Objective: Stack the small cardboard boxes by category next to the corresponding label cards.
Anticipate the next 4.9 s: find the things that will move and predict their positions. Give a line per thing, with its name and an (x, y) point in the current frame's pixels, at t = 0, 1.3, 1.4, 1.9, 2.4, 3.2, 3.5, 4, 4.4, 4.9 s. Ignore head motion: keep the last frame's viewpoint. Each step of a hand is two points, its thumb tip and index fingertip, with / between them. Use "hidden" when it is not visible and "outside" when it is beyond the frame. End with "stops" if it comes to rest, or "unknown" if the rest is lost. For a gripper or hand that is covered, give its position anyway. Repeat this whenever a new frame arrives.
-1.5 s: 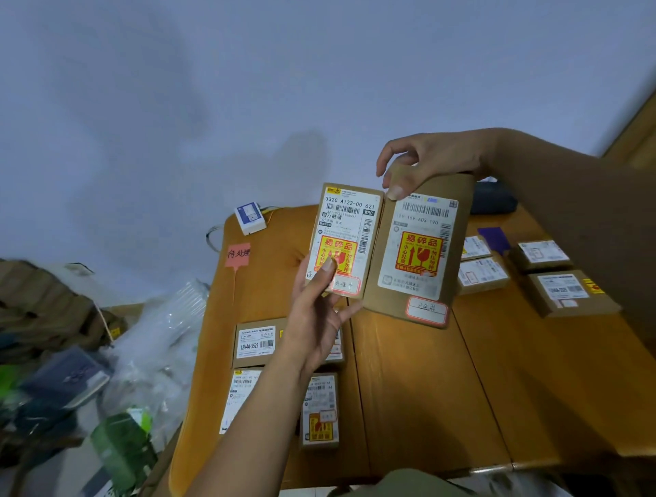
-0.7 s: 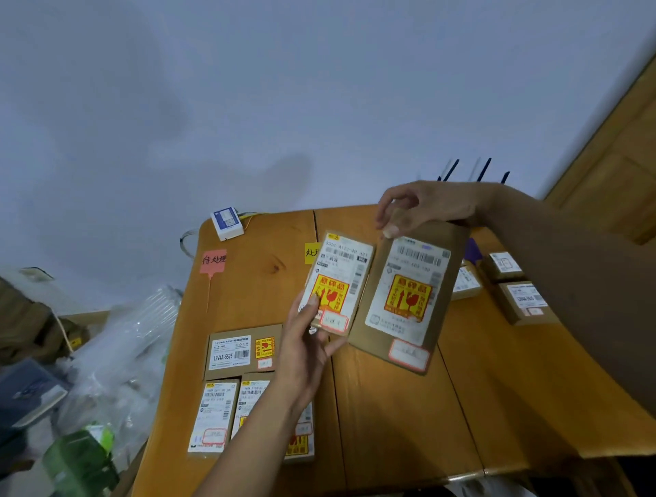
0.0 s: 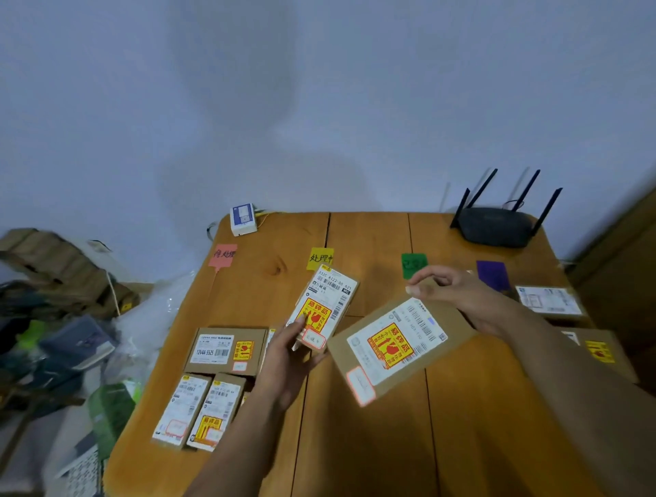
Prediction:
small cardboard box with fragile sticker: (323, 307) (339, 286) stops
large flat cardboard box with fragile sticker on shipping label: (400, 341) (391, 291) (396, 290) (419, 272) (491, 305) (477, 353) (477, 349) (466, 350) stops
left hand: (307, 322)/(313, 321) (326, 273)/(316, 284) (322, 270)/(310, 278) (367, 243)/(376, 237) (430, 269)/(423, 270) (440, 340)/(445, 346) (440, 335)/(445, 340) (401, 238)/(397, 241) (296, 209)/(300, 207) (138, 339)/(146, 330)
right hand: (411, 294)/(409, 284) (417, 268)/(423, 270) (423, 265)/(428, 268) (462, 241)/(465, 244) (557, 305)/(556, 284) (509, 333)/(512, 340) (504, 337)/(519, 336) (481, 277)/(488, 260) (367, 258)/(369, 236) (264, 337)/(276, 320)

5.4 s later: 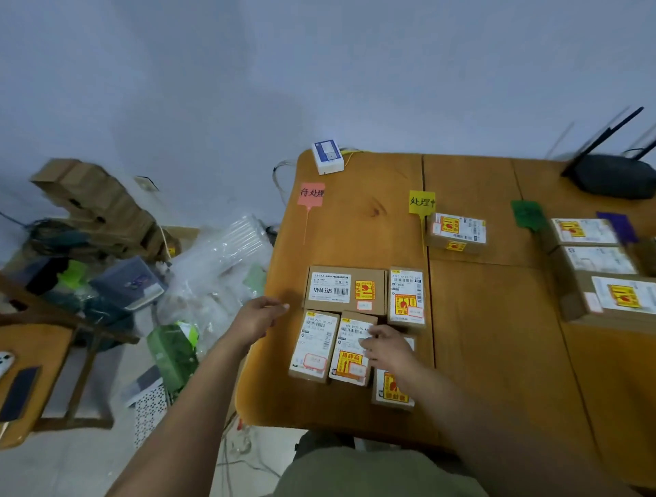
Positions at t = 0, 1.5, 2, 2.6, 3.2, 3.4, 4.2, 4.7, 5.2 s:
small cardboard box with white shipping label: (314, 345) (381, 147) (567, 91) outside (635, 113) (614, 135) (339, 209) (322, 215) (318, 222)
small cardboard box with fragile sticker: (352, 349) (445, 167) outside outside outside outside (422, 220) (373, 227) (360, 224)
left hand: (287, 304)/(284, 305) (383, 145)/(362, 146) (567, 88)/(538, 108) (649, 99)/(624, 99) (629, 150)/(604, 121) (609, 170)/(583, 141) (336, 218)/(319, 215) (313, 221)/(313, 220) (310, 228)/(309, 226)
right hand: (361, 345)/(368, 335) (478, 172)/(482, 157) outside outside outside outside (440, 225)/(446, 210) (379, 224)/(388, 222) (366, 221)/(373, 222)

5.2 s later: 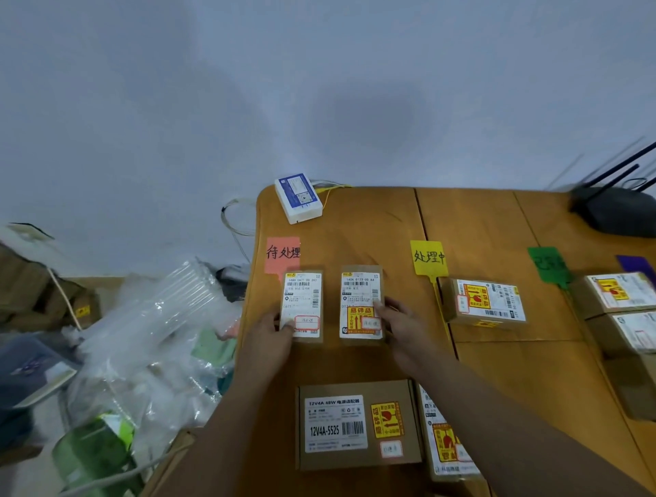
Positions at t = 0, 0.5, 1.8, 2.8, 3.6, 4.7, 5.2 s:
small cardboard box with fragile sticker: (361, 303) (345, 302) stops
flat cardboard box labeled 12V4A-5525: (358, 423) (358, 423) (391, 374) hidden outside (516, 352) (516, 355)
left hand: (291, 319)/(288, 311) (292, 316)/(282, 307) (330, 382)/(309, 372) unknown
right hand: (373, 307)/(379, 300) (359, 300)/(366, 295) (493, 360)/(494, 324) unknown

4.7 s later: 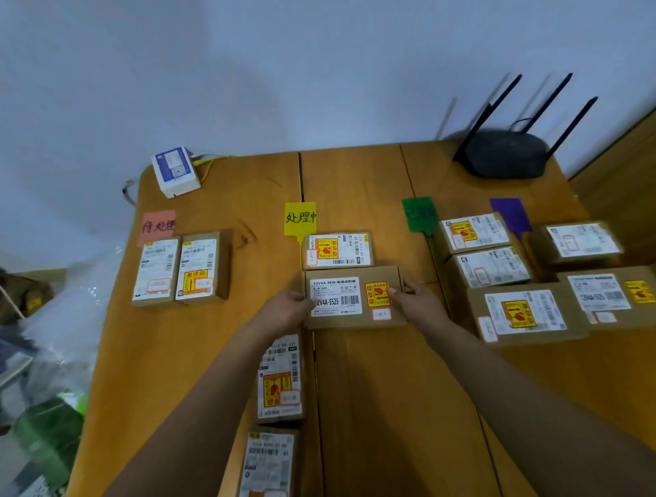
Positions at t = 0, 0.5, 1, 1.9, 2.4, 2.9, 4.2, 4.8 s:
small cardboard box with fragile sticker: (280, 377) (280, 377) (276, 374) (331, 325) hidden (286, 287) (137, 345) (163, 330)
left hand: (316, 298)/(316, 311) (270, 312)/(264, 304) (259, 381)/(259, 394) (230, 464)/(246, 340) unknown
right hand: (389, 290)/(398, 281) (383, 310)/(386, 295) (293, 392)/(303, 369) (442, 420)/(429, 303) (531, 429)/(605, 241) (410, 404)/(412, 264) (174, 351)/(194, 338) (189, 338)/(199, 337)

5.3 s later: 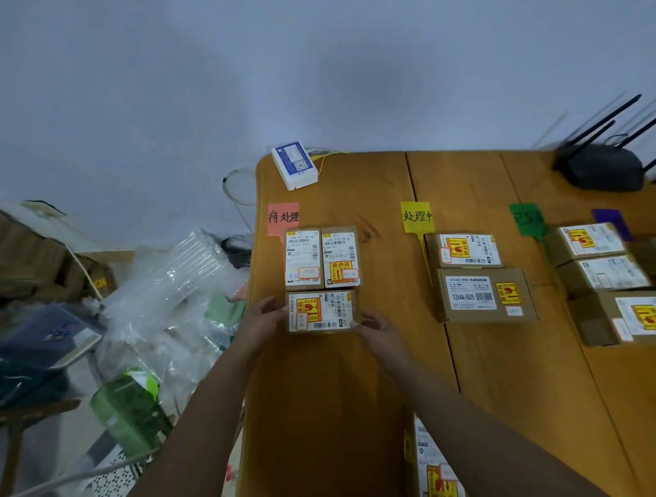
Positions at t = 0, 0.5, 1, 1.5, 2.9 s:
small cardboard box with fragile sticker: (435, 461) (435, 461) (444, 454) (631, 354) outside
left hand: (287, 310)/(274, 299) (363, 382)/(361, 381) (432, 458)/(431, 457) (627, 406)/(585, 346) outside
right hand: (352, 322)/(361, 312) (446, 396)/(444, 368) (463, 489)/(454, 463) outside outside

